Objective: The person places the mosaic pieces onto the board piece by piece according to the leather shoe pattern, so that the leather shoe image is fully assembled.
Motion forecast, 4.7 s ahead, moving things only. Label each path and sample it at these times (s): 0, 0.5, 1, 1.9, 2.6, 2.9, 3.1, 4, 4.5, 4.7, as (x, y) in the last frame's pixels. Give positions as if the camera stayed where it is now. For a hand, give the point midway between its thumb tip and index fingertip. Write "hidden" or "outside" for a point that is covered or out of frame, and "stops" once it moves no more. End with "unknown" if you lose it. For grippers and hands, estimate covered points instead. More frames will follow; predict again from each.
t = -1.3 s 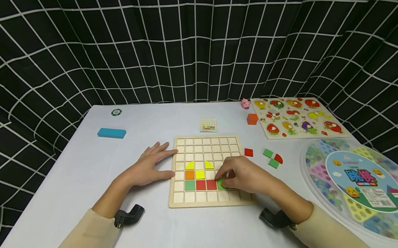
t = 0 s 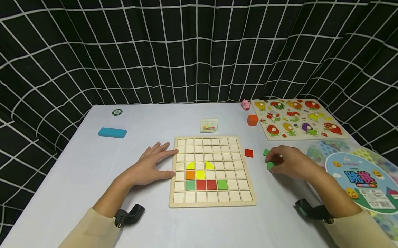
green square tile: (271, 165) (255, 167) (235, 182) stops
green square tile: (266, 152) (266, 152) (266, 152) (266, 152) (266, 152) (265, 152) (258, 152) (211, 173) stops
right hand: (271, 168) (257, 170) (237, 182) (236, 180) (268, 153) (266, 154) (259, 152) (215, 172) (215, 173) (222, 165)

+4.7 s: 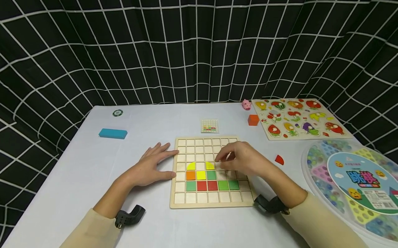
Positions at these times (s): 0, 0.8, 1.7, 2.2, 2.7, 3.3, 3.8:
red square tile: (249, 153) (249, 153) (222, 173) stops
right hand: (223, 165) (252, 155) (225, 171) (225, 173) (258, 157) (280, 160) unknown

